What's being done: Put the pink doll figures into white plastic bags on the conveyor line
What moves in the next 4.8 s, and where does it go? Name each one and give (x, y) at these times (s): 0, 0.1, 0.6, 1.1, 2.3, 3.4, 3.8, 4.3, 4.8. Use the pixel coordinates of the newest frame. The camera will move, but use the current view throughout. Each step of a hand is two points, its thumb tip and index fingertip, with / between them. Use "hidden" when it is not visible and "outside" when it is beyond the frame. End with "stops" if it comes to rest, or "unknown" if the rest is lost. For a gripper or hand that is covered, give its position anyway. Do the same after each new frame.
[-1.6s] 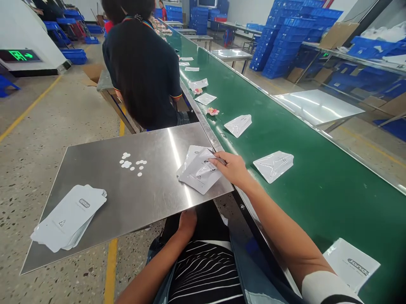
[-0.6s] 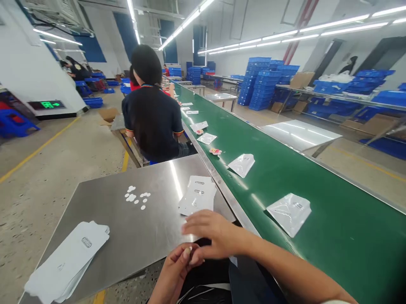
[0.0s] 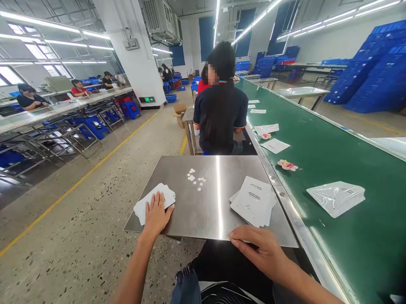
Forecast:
white plastic bag: (153, 202) (153, 202) (219, 241) (286, 236) (373, 254) outside hidden hidden hidden
pink doll figure: (287, 165) (287, 165) (287, 165) (287, 165) (342, 210) hidden hidden hidden hidden
white plastic bag: (275, 146) (275, 146) (275, 146) (275, 146) (275, 146) (275, 146) (275, 146) (329, 209) (314, 250)
pink doll figure: (266, 136) (266, 136) (266, 136) (266, 136) (266, 136) (266, 136) (266, 136) (266, 136) (308, 194)
left hand: (172, 205)/(164, 192) (165, 204)/(164, 195) (213, 243)/(220, 229) (272, 241)/(266, 244) (317, 259)/(307, 252) (325, 234)/(317, 214) (302, 229)/(299, 218) (313, 237)/(299, 199) (303, 236)/(299, 236)
right hand: (238, 242)/(231, 241) (235, 238)/(230, 237) (235, 242)/(230, 241) (317, 228)/(307, 228) (338, 217)/(335, 206) outside (367, 217)/(367, 206) (333, 220)/(326, 218) (310, 201)/(301, 188)

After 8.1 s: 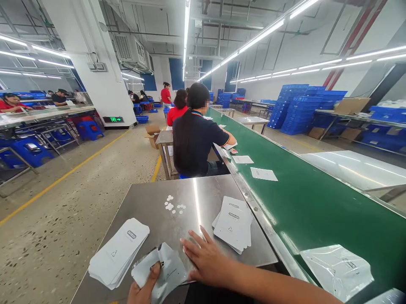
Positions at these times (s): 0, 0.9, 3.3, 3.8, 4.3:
white plastic bag: hidden hidden (309, 202) (327, 216) (299, 214)
pink doll figure: hidden (282, 174) (282, 174) (282, 174) (268, 182)
right hand: (188, 278)/(184, 249) (233, 251)/(230, 252) (272, 206)/(266, 205) (261, 217)/(258, 214) (265, 184)/(263, 183)

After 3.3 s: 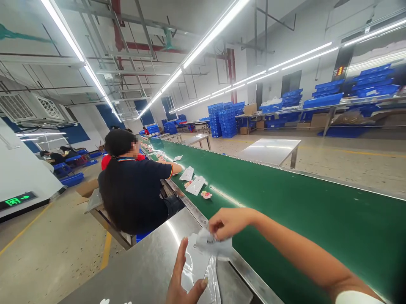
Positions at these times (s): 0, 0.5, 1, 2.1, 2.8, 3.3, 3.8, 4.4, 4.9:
white plastic bag: (214, 244) (224, 265) (216, 260) (258, 298) (286, 250) (280, 262) (280, 262) hidden hidden
pink doll figure: (206, 195) (206, 195) (211, 204) (253, 279) hidden hidden hidden hidden hidden
white plastic bag: hidden hidden hidden (195, 271) (196, 272) (197, 268) (213, 284) (230, 279) (249, 301)
pink doll figure: (188, 184) (188, 184) (188, 184) (188, 184) (188, 184) (188, 184) (220, 216) (226, 262) outside
right hand: (218, 235)/(214, 236) (211, 259)/(210, 254) (213, 203)/(213, 202) outside/(264, 302) (270, 216)/(270, 209) (204, 257)/(201, 248) (223, 209)/(230, 211) (234, 247)/(240, 249) (258, 279)/(264, 276)

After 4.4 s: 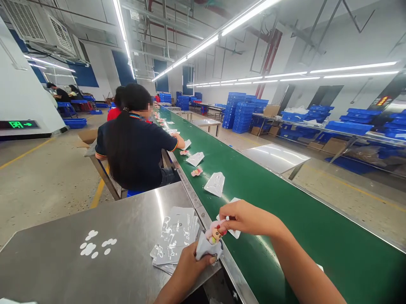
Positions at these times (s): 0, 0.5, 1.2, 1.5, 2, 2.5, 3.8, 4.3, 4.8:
white plastic bag: (207, 247) (220, 268) (224, 282) (234, 288) (254, 271) outside stops
pink doll figure: (216, 232) (235, 269) (240, 282) (252, 286) hidden hidden hidden hidden hidden
white plastic bag: hidden hidden hidden hidden (179, 235) (178, 232) (210, 255) (227, 274) (257, 240)
pink doll figure: (197, 172) (197, 172) (197, 172) (197, 172) (197, 172) (197, 172) (225, 243) hidden hidden
left hand: (215, 258)/(213, 254) (229, 282)/(230, 267) (232, 298)/(234, 273) outside/(239, 284) (223, 268)/(223, 240) (171, 218)/(167, 215) (218, 263)/(214, 256) (230, 271)/(231, 254) (174, 217)/(173, 213)
right hand: (221, 225)/(226, 227) (234, 254)/(240, 254) (244, 276)/(251, 276) (243, 280)/(252, 283) (259, 259)/(255, 265) (264, 213)/(264, 208) (219, 228)/(222, 230) (227, 264)/(225, 270) (253, 208)/(254, 203)

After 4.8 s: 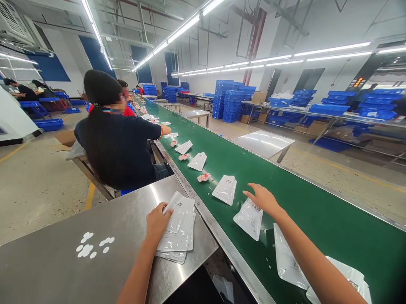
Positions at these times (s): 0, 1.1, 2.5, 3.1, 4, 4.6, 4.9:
white plastic bag: (249, 219) (277, 229) (277, 229) hidden hidden hidden hidden
white plastic bag: (176, 216) (194, 232) (242, 204) stops
pink doll figure: (204, 177) (205, 190) hidden hidden hidden hidden hidden
white plastic bag: hidden (175, 219) (174, 213) (188, 223) (200, 227) (226, 196) (233, 199)
pink doll figure: (184, 157) (184, 157) (184, 157) (206, 180) hidden hidden hidden
left hand: (171, 209)/(169, 206) (200, 237)/(198, 240) (170, 207)/(168, 207) (187, 219)/(188, 221) (213, 239)/(212, 234) (171, 215)/(168, 215) (168, 215)/(165, 213)
right hand: (244, 191)/(245, 187) (207, 182)/(210, 187) (205, 195)/(204, 185) (205, 175)/(206, 182) (204, 236)/(207, 240) (230, 182)/(234, 180) (193, 202)/(191, 191)

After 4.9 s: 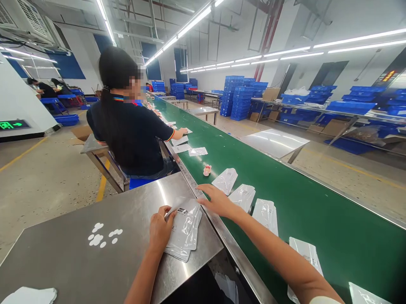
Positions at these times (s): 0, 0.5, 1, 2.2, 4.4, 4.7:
white plastic bag: (183, 223) (182, 228) (188, 217) (216, 203) (269, 220) (269, 220)
white plastic bag: hidden hidden hidden (176, 230) (174, 214) (183, 212)
white plastic bag: hidden hidden hidden hidden (214, 178) (193, 204)
left hand: (174, 211)/(171, 209) (175, 214)/(174, 202) (189, 212)/(191, 212) (209, 217)/(204, 200) (176, 215)/(177, 214) (192, 216)/(189, 206)
right hand: (199, 200)/(197, 189) (184, 205)/(181, 205) (215, 169)/(218, 175) (223, 191)/(227, 198) (194, 182)/(197, 181) (193, 198)/(196, 204)

